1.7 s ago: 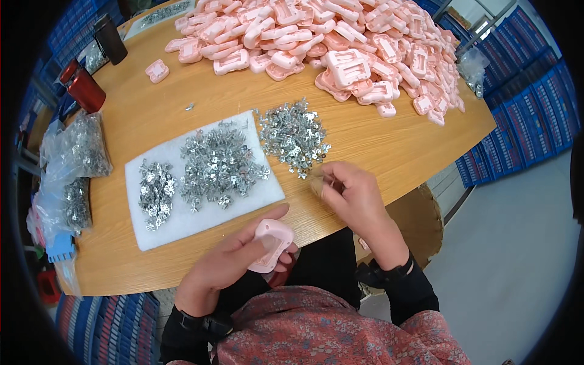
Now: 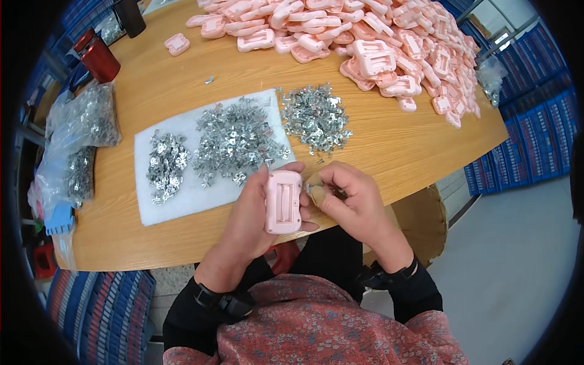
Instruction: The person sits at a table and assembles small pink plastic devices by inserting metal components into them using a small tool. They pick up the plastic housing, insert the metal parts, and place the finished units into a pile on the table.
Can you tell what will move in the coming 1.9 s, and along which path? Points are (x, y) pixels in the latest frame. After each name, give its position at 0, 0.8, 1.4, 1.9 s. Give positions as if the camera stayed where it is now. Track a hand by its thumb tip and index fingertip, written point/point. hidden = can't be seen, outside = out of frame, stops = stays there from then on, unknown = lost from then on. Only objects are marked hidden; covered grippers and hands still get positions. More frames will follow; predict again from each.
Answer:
pink plastic housing: (284, 202) (292, 216) stops
thin metal hand tool: (334, 190) (307, 195) (288, 202) (311, 211)
small metal contact piece: (308, 187) (292, 194) hidden hidden
left hand: (264, 167)/(302, 168) (276, 180)/(313, 191) stops
right hand: (316, 195)/(317, 187) (311, 206)/(312, 194) (310, 204)/(307, 191) (310, 209)/(296, 190)

